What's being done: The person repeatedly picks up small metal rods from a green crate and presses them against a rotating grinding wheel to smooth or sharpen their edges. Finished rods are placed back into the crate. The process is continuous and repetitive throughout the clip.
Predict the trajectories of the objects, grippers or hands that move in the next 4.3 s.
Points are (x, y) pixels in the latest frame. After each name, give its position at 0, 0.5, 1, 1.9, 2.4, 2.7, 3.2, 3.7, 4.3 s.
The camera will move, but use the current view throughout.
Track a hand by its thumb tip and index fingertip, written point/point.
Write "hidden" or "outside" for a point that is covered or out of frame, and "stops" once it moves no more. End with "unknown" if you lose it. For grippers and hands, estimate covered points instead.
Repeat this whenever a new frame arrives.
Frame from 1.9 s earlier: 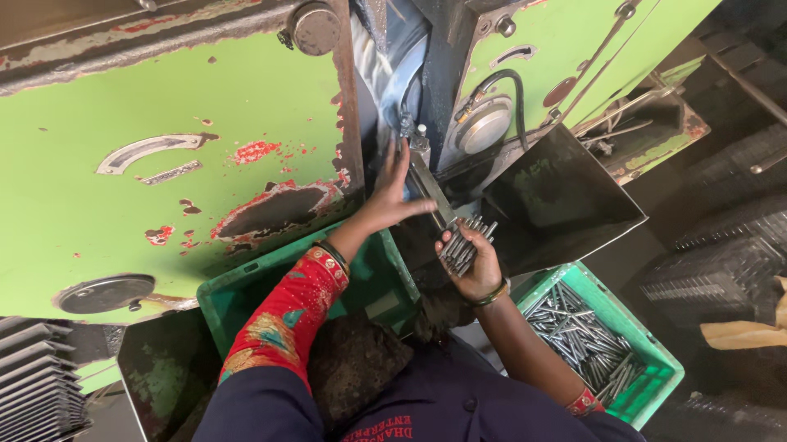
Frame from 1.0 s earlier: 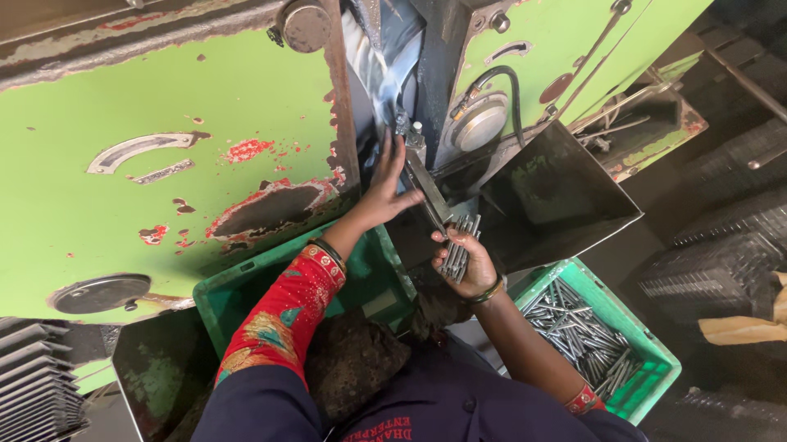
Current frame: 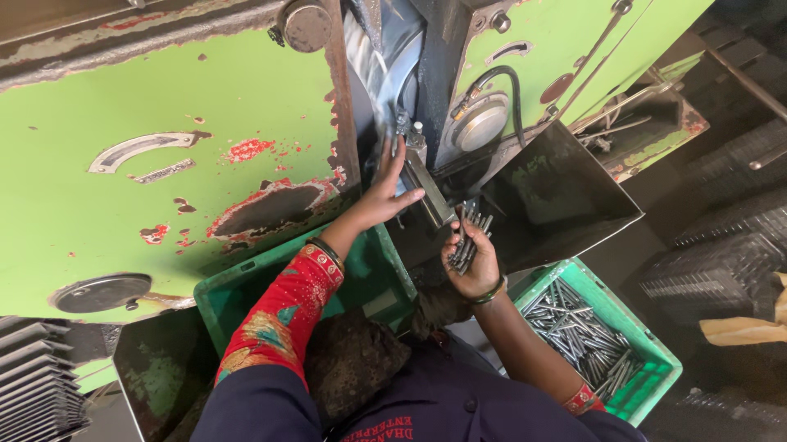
bunch of small metal rods: (469, 243) (459, 247) (463, 243) (467, 241) (457, 250) (458, 249) (465, 240) (459, 248) (455, 252)
left hand: (423, 194)/(399, 136) (422, 195)/(398, 135) (418, 188)/(398, 138) (421, 193)/(398, 137) (424, 200)/(397, 136) (428, 207)/(398, 137) (426, 209)/(395, 142) (422, 199)/(396, 139) (425, 210)/(396, 140)
right hand: (469, 224)/(463, 213) (454, 231)/(447, 229) (467, 222)/(460, 219) (470, 224)/(462, 205) (452, 232)/(445, 232) (460, 223)/(454, 226) (465, 227)/(461, 222) (452, 241)/(445, 219) (452, 232)/(444, 231)

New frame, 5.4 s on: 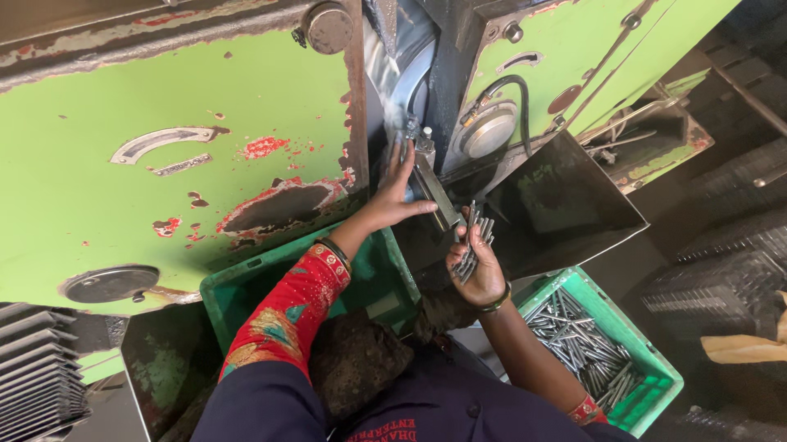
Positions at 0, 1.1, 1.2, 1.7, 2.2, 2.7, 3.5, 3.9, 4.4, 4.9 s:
bunch of small metal rods: (472, 244) (464, 254) (467, 249) (470, 243) (467, 254) (463, 257) (471, 250) stops
left hand: (435, 209)/(408, 140) (435, 204)/(409, 140) (430, 194)/(409, 142) (437, 223)/(406, 142) (430, 199)/(409, 143) (435, 205)/(409, 141) (435, 208)/(407, 145) (436, 212)/(410, 142) (431, 196)/(411, 142) (432, 200)/(409, 143)
right hand: (480, 232)/(468, 212) (470, 228)/(462, 228) (473, 229)/(467, 224) (473, 231)/(472, 210) (466, 243)/(460, 214) (464, 234)/(455, 230) (469, 233)/(465, 213) (468, 234)/(465, 228) (462, 237)/(458, 240) (478, 230)/(466, 232)

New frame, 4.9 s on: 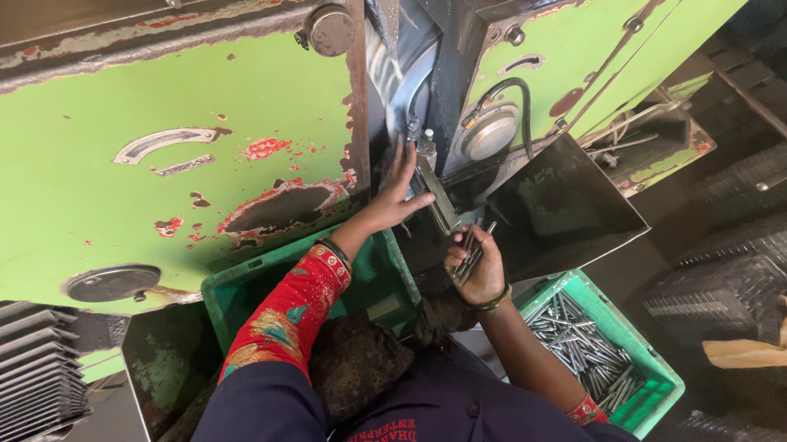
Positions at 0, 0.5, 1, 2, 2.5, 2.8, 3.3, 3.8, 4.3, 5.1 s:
left hand: (432, 199)/(410, 142) (437, 221)/(407, 142) (433, 200)/(410, 141) (430, 193)/(410, 141) (438, 222)/(408, 140) (434, 204)/(409, 140) (426, 188)/(410, 140) (435, 208)/(409, 140) (430, 189)/(412, 143) (427, 192)/(409, 141)
right hand: (479, 228)/(467, 231) (472, 229)/(463, 213) (474, 228)/(468, 233) (474, 225)/(464, 232) (466, 232)/(462, 228) (471, 229)/(462, 208) (474, 232)/(462, 217) (462, 233)/(456, 237) (467, 232)/(465, 221) (470, 232)/(461, 221)

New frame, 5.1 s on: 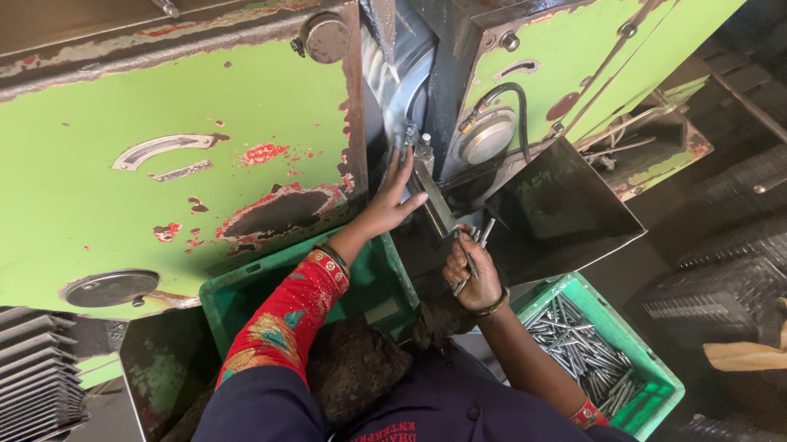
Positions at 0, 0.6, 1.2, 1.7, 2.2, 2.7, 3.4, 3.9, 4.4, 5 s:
bunch of small metal rods: (473, 254) (467, 256) (485, 206) (483, 234) (474, 244) (476, 238) (472, 242) (473, 250) (466, 241) (472, 243)
left hand: (426, 197)/(407, 147) (433, 216)/(408, 147) (436, 226)/(407, 147) (430, 202)/(410, 147) (425, 192)/(410, 146) (427, 193)/(410, 147) (430, 196)/(410, 148) (428, 194)/(413, 146) (438, 226)/(409, 146) (433, 203)/(410, 147)
right hand: (468, 238)/(460, 226) (461, 237)/(452, 244) (495, 184)/(484, 189) (485, 220)/(483, 216) (471, 240)/(460, 220) (469, 233)/(466, 247) (475, 230)/(464, 235) (478, 231)/(465, 224) (463, 238)/(453, 219) (474, 234)/(475, 212)

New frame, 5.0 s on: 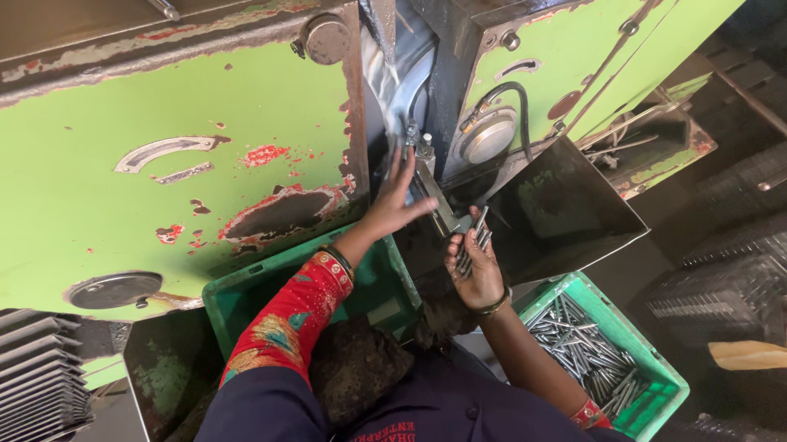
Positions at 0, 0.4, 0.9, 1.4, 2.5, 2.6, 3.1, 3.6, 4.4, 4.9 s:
bunch of small metal rods: (472, 242) (473, 241) (469, 240) (467, 246) (468, 248) (467, 247) (468, 246) (468, 248) (475, 252) (458, 250)
left hand: (432, 203)/(408, 147) (431, 205)/(409, 146) (424, 191)/(410, 146) (433, 206)/(410, 147) (428, 199)/(409, 147) (426, 197)/(409, 147) (434, 217)/(408, 148) (427, 190)/(409, 147) (427, 199)/(408, 148) (434, 223)/(407, 147)
right hand: (474, 233)/(474, 211) (478, 232)/(465, 215) (467, 235)/(460, 247) (476, 230)/(461, 239) (468, 238)/(458, 223) (467, 236)/(459, 233) (461, 239)/(456, 243) (473, 233)/(473, 212) (482, 235)/(475, 229) (458, 242)/(450, 213)

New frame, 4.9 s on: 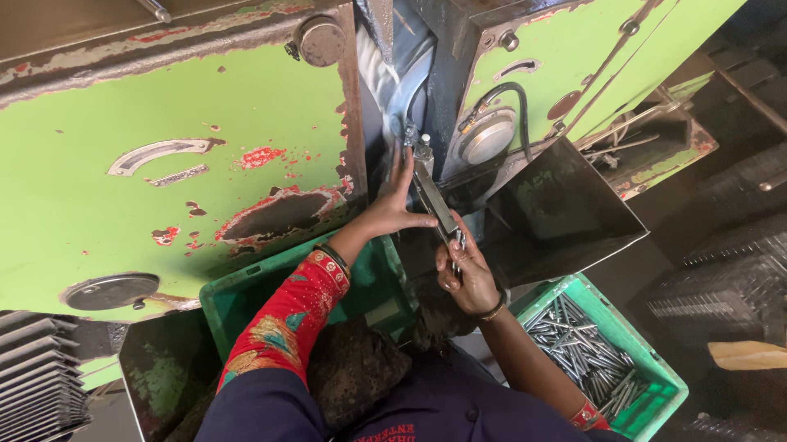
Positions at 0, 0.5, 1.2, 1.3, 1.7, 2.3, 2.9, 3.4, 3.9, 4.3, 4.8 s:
bunch of small metal rods: (457, 250) (469, 251) (470, 248) (470, 249) (461, 246) (460, 248) (476, 239) (456, 250) (455, 259) stops
left hand: (433, 223)/(407, 147) (425, 191)/(407, 148) (430, 204)/(408, 147) (428, 201)/(408, 148) (424, 194)/(408, 146) (422, 189)/(407, 148) (429, 210)/(407, 149) (424, 196)/(407, 147) (429, 209)/(405, 148) stops
right hand: (457, 242)/(450, 213) (481, 231)/(472, 217) (483, 231)/(469, 225) (484, 233)/(468, 228) (460, 242)/(458, 245) (468, 239)/(468, 228) (485, 236)/(476, 224) (460, 243)/(455, 213) (467, 235)/(451, 217) stops

